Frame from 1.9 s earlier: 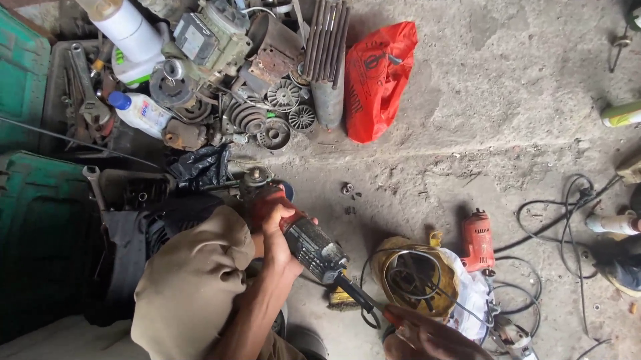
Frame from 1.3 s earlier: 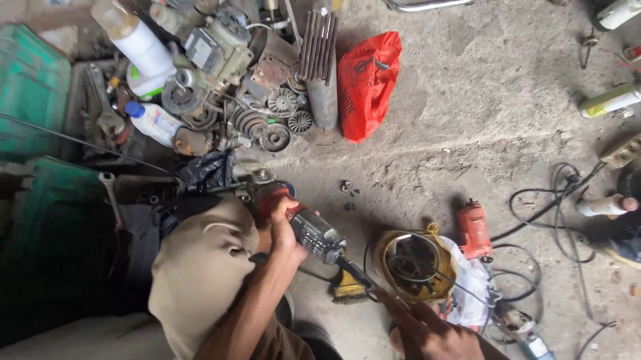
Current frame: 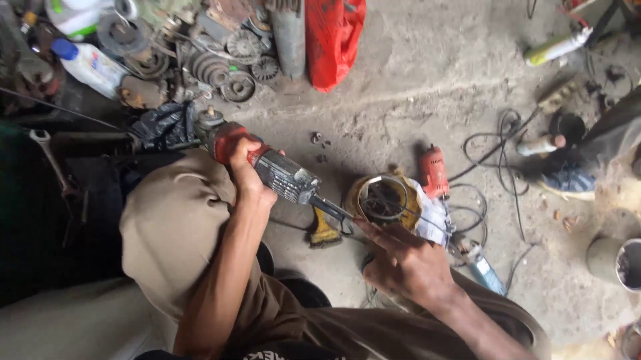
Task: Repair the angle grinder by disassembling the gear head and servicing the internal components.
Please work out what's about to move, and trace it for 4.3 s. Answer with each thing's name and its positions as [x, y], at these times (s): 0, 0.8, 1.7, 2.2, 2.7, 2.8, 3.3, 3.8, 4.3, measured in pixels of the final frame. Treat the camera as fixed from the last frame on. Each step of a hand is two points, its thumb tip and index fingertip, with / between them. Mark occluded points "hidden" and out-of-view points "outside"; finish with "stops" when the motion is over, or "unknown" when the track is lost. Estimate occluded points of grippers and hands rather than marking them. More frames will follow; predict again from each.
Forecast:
red and black angle grinder: [264, 163] [264, 165] [260, 166] [252, 165] [251, 166] [249, 166] [250, 168] [243, 171] [243, 171]
screwdriver with clear and orange handle: [361, 223] [356, 237] [346, 231] [357, 234] [354, 229] [354, 229] [360, 229] [354, 229] [354, 222]
left hand: [255, 144]/[255, 150] [256, 146]/[260, 151] [251, 149]/[247, 140] [247, 144]/[245, 146] [243, 142]/[241, 144] [239, 142]/[240, 144] [240, 145]/[232, 138] [233, 147]/[229, 139] [229, 151]/[229, 139]
right hand: [366, 262]/[363, 222] [363, 254]/[349, 224] [365, 264]/[342, 231] [381, 242]/[361, 232] [363, 251]/[345, 228] [372, 259]/[344, 227] [380, 237]/[362, 227] [377, 255]/[357, 219] [376, 222]/[364, 228]

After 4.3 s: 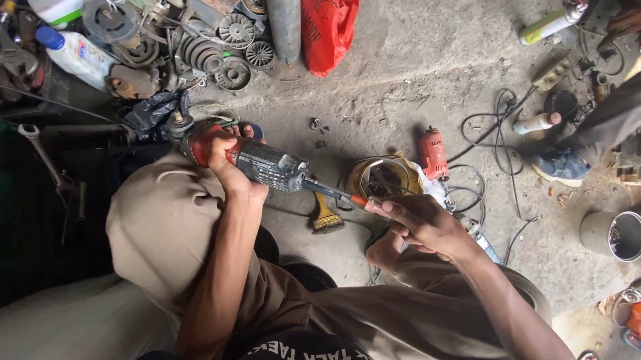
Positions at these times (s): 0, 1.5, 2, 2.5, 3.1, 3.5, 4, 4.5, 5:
red and black angle grinder: [245, 157] [249, 161] [250, 160] [252, 162] [251, 161] [249, 169] [246, 175] [253, 166] [250, 164]
left hand: [231, 137]/[229, 125] [234, 142]/[229, 125] [236, 143]/[230, 124] [240, 144]/[232, 124] [238, 143]/[230, 124] [237, 148]/[232, 130] [243, 146]/[246, 134] [246, 146]/[229, 129] [244, 145]/[221, 131]
right hand: [386, 202]/[372, 209] [388, 211]/[395, 212] [380, 215]/[390, 211] [390, 229]/[407, 189] [385, 221]/[402, 189] [410, 187]/[409, 185] [375, 199]/[386, 185] [376, 203]/[386, 181] [372, 211]/[377, 190]

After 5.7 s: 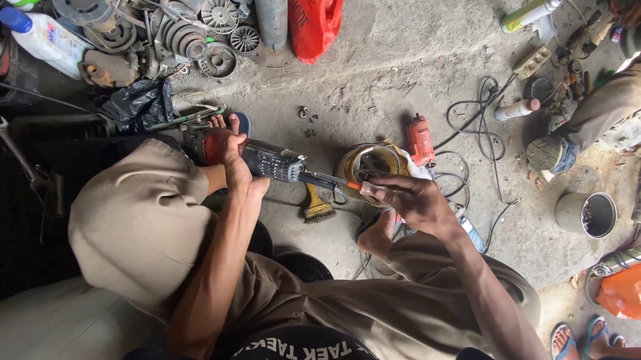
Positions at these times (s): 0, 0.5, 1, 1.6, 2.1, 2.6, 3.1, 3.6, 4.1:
red and black angle grinder: [246, 156] [247, 158] [275, 159] [240, 153] [259, 155] [262, 154] [263, 158] [261, 161] [262, 163]
screwdriver with clear and orange handle: [359, 187] [371, 187] [345, 172] [352, 137] [307, 138] [305, 128] [314, 130] [327, 129] [323, 131]
left hand: [234, 127]/[223, 114] [244, 129]/[240, 128] [280, 139]/[275, 145] [236, 135]/[232, 117] [273, 172]/[258, 126] [265, 140]/[265, 135] [266, 141]/[268, 142] [262, 141]/[261, 142] [255, 139]/[257, 145]
right hand: [375, 196]/[368, 186] [391, 206]/[380, 191] [330, 190]/[343, 194] [358, 136]/[361, 139] [310, 138]/[306, 148] [304, 132]/[306, 139] [309, 137]/[314, 139] [322, 136]/[325, 137] [319, 136]/[323, 138]

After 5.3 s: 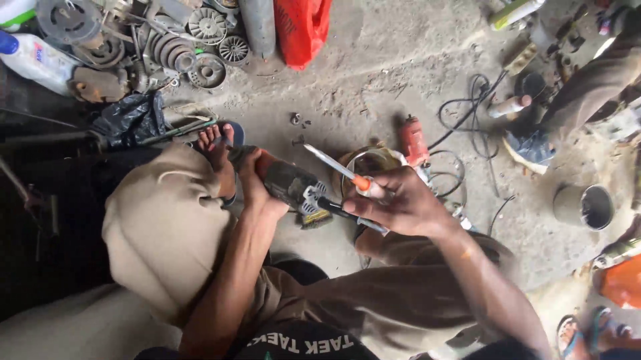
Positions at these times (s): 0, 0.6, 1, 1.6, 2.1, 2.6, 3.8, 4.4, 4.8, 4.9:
red and black angle grinder: [273, 174] [278, 185] [272, 179] [258, 173] [233, 174] [233, 173] [234, 177] [231, 174] stops
screwdriver with clear and orange handle: [359, 182] [336, 193] [334, 196] [384, 191] [359, 200] [354, 197] [349, 210] [346, 229] [339, 226] [339, 233]
left hand: [259, 146]/[266, 154] [270, 154]/[276, 164] [256, 151]/[266, 160] [229, 140]/[236, 144] [201, 153]/[197, 131] [198, 152]/[200, 128] [206, 144]/[194, 130] [205, 130]/[205, 128] [204, 141]/[199, 131] [206, 140]/[200, 128]
right hand: [345, 205]/[353, 210] [336, 224]/[345, 225] [332, 213]/[355, 223] [402, 211]/[399, 186] [373, 209]/[369, 196] [368, 206]/[361, 193] [367, 216]/[362, 218] [364, 251]/[346, 234] [346, 234]/[341, 228] [349, 227]/[338, 250]

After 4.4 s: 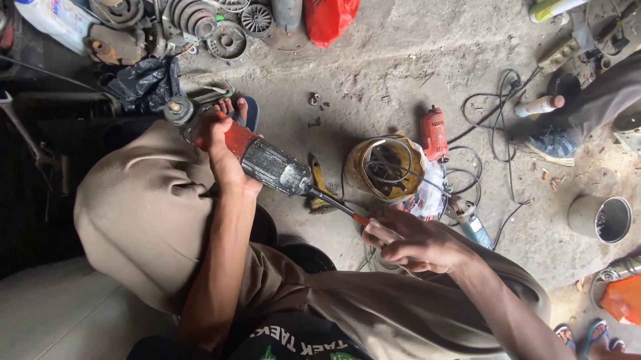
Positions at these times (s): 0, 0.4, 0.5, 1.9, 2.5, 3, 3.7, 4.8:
screwdriver with clear and orange handle: [364, 222] [355, 218] [354, 225] [343, 220] [353, 232] [353, 237] [364, 231] [368, 228]
left hand: [226, 104]/[226, 101] [224, 115]/[218, 104] [226, 115]/[219, 102] [232, 118]/[226, 100] [225, 119]/[224, 99] [236, 117]/[229, 98] [244, 120]/[245, 110] [250, 122]/[240, 123]
right hand: [381, 247]/[362, 228] [362, 227]/[357, 220] [365, 221]/[351, 242] [352, 243]/[337, 221] [355, 249]/[337, 215] [350, 234]/[328, 205] [360, 226]/[327, 204] [352, 226]/[323, 205]

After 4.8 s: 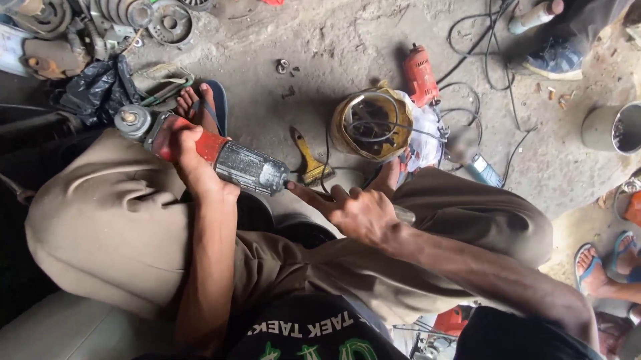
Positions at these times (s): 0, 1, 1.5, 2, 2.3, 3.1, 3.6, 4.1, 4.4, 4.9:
red and black angle grinder: [215, 154] [209, 151] [205, 151] [197, 149] [204, 152] [203, 153] [198, 149] [201, 147] [195, 150] [201, 152]
screwdriver with clear and orange handle: [346, 201] [335, 200] [329, 195] [323, 187] [328, 192] [326, 184] [327, 187] [327, 188] [323, 184] [328, 182]
left hand: [196, 111]/[189, 113] [189, 120]/[187, 122] [183, 115]/[180, 115] [176, 132]/[178, 125] [182, 123]/[181, 122] [181, 115]/[168, 114] [172, 125]/[183, 94] [179, 125]/[184, 85] [174, 125]/[179, 89] [183, 124]/[180, 125]
right hand: [328, 202]/[293, 186] [345, 217]/[330, 196] [336, 208]/[316, 186] [344, 189]/[324, 171] [341, 190]/[324, 192] [341, 191]/[323, 184] [353, 196]/[331, 176] [342, 193]/[321, 183] [360, 205]/[344, 166] [340, 193]/[337, 183]

